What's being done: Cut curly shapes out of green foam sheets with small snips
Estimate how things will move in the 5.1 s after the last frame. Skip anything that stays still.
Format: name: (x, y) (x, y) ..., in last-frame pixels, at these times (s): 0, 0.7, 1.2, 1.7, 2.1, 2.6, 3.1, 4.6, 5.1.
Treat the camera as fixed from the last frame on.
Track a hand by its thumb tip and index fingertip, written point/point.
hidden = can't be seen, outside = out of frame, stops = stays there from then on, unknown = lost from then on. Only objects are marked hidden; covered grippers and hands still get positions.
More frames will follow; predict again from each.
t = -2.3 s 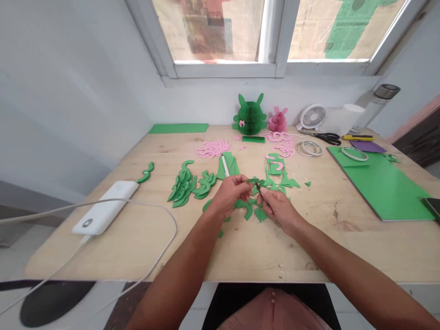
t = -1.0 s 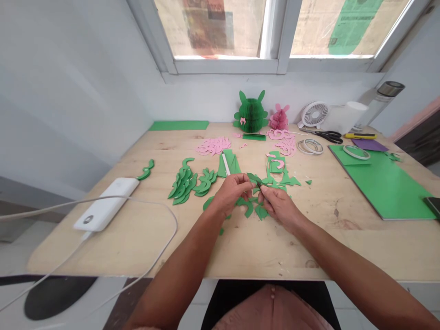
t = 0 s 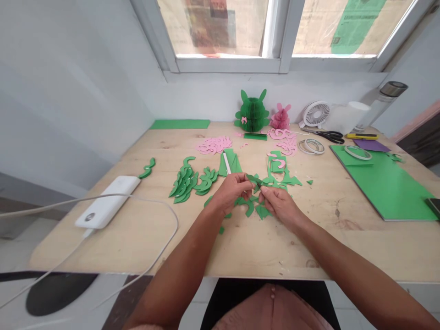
small thread snips: (261, 186) (261, 186) (261, 186) (260, 186) (259, 187) (259, 188) (259, 188) (277, 185) (278, 184)
curly green foam cutout: (254, 179) (254, 179) (255, 179) (254, 180) (254, 180) (254, 181) (254, 181) (262, 184) (262, 183)
right hand: (261, 185)/(260, 203) (260, 186)/(261, 203) (262, 185)/(262, 202) (261, 186)/(261, 202) (260, 187)/(260, 204) (260, 187)/(260, 205) (259, 187)/(261, 205) (263, 187)/(269, 190) (263, 186)/(269, 189)

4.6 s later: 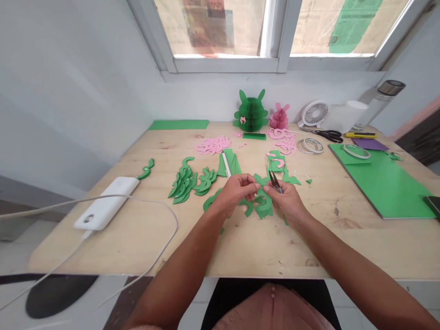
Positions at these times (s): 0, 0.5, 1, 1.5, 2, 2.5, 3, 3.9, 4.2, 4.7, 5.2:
small thread snips: (276, 184) (277, 184) (280, 183) (282, 181) (281, 182) (280, 182) (283, 180) (285, 179) (296, 175) stops
curly green foam cutout: (261, 183) (261, 183) (262, 183) (264, 181) (264, 178) (262, 176) (250, 169) (246, 172) (251, 183) (242, 198) (242, 198)
left hand: (263, 186)/(256, 190) (260, 184)/(255, 187) (261, 182)/(258, 188) (262, 184)/(260, 187) (259, 182)/(262, 184) (259, 182)/(262, 184) (252, 174)/(248, 179) (247, 174)/(242, 181) (249, 188)/(243, 195) (221, 198)/(222, 191) (210, 205)/(216, 194)
right hand: (262, 186)/(268, 190) (262, 185)/(268, 188) (266, 183)/(272, 186) (270, 178)/(272, 184) (274, 177)/(276, 192) (268, 183)/(274, 190) (273, 179)/(270, 186) (277, 177)/(274, 184) (286, 171)/(285, 177) stops

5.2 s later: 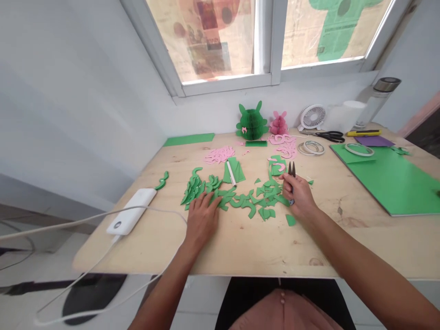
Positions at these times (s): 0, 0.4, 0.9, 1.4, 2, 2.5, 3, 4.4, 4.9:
small thread snips: (291, 176) (292, 176) (292, 175) (299, 173) (316, 166) (317, 167) (322, 166) (389, 197) (403, 210)
pile of green foam scraps: (270, 194) (270, 194) (270, 194) (270, 194) (289, 197) (278, 198) (290, 198) (296, 194) (300, 192)
left hand: (216, 209)/(222, 199) (249, 222)/(250, 204) (260, 225)/(259, 207) (251, 219)/(249, 200) (288, 210)/(285, 193) (271, 170)/(268, 157) (286, 213)/(288, 195) (299, 194)/(294, 187) (298, 190)/(292, 190)
right hand: (283, 174)/(282, 179) (284, 173)/(282, 179) (284, 173)/(282, 178) (289, 169)/(289, 174) (307, 163)/(305, 166) (308, 163)/(306, 166) (313, 162)/(311, 165) (374, 186)/(368, 191) (387, 199)/(380, 204)

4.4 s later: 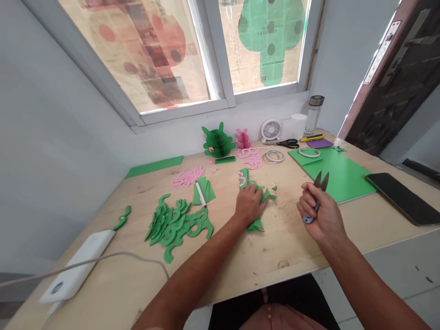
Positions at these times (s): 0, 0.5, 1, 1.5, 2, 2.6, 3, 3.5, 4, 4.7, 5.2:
small thread snips: (318, 191) (330, 199) (346, 205) (338, 212) (346, 221) (332, 220) (332, 223) (331, 215) (307, 203) (319, 201) (323, 204)
pile of green foam scraps: (260, 202) (265, 199) (310, 194) (314, 199) (315, 203) (311, 207) stops
left hand: (266, 201)/(262, 195) (266, 197)/(261, 198) (323, 190)/(314, 187) (264, 203)/(262, 193) (322, 197)/(318, 185) (266, 205)/(266, 200) (265, 202)/(269, 204) (274, 195)/(277, 193) (269, 197)/(273, 199) (291, 193)/(292, 191) (268, 213)/(272, 210)
right hand: (307, 184)/(305, 188) (318, 192)/(316, 197) (332, 197)/(331, 202) (326, 206)/(323, 211) (332, 212)/(328, 217) (319, 215)/(316, 213) (319, 220)/(318, 219) (320, 215)/(318, 203) (307, 208)/(306, 194) (314, 206)/(317, 190) (317, 206)/(320, 190)

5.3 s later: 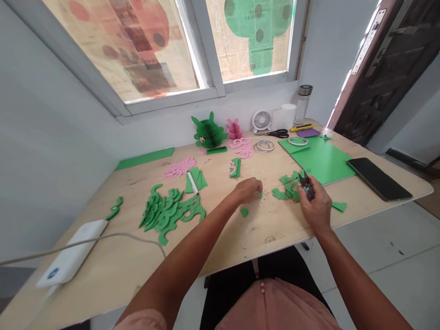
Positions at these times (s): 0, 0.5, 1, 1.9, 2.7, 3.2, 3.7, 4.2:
small thread snips: (306, 185) (307, 186) (309, 186) (317, 185) (298, 173) (306, 169) (316, 162) hidden
pile of green foam scraps: (289, 187) (289, 187) (289, 187) (306, 186) (296, 189) (298, 186) (307, 187) (302, 187)
small rounded green foam scrap: (244, 212) (244, 213) (268, 197) hidden hidden hidden hidden hidden
left hand: (257, 197)/(261, 196) (240, 212)/(245, 211) (266, 198)/(267, 198) (295, 188)/(291, 171) (275, 194)/(282, 188) (283, 187)/(289, 183) (295, 180)/(301, 177) (277, 189)/(282, 187)
right hand: (301, 188)/(305, 174) (302, 189)/(306, 175) (303, 188)/(307, 175) (309, 187)/(315, 176) (297, 178)/(296, 172) (302, 172)/(301, 166) (306, 167)/(309, 160) unknown

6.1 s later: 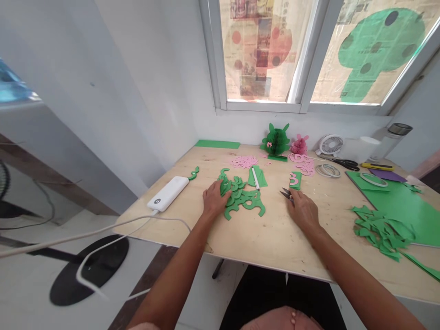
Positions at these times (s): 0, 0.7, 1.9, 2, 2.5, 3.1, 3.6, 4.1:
small stack of green foam curls: (194, 173) hidden (216, 188) (217, 189) (213, 187) (212, 187) (217, 190) hidden
left hand: (229, 191)/(223, 181) (207, 173)/(201, 171) (224, 194)/(224, 188) (219, 194)/(220, 190) (207, 194)/(208, 189) (208, 194)/(208, 193) (215, 193)/(216, 193) (234, 194)/(236, 196)

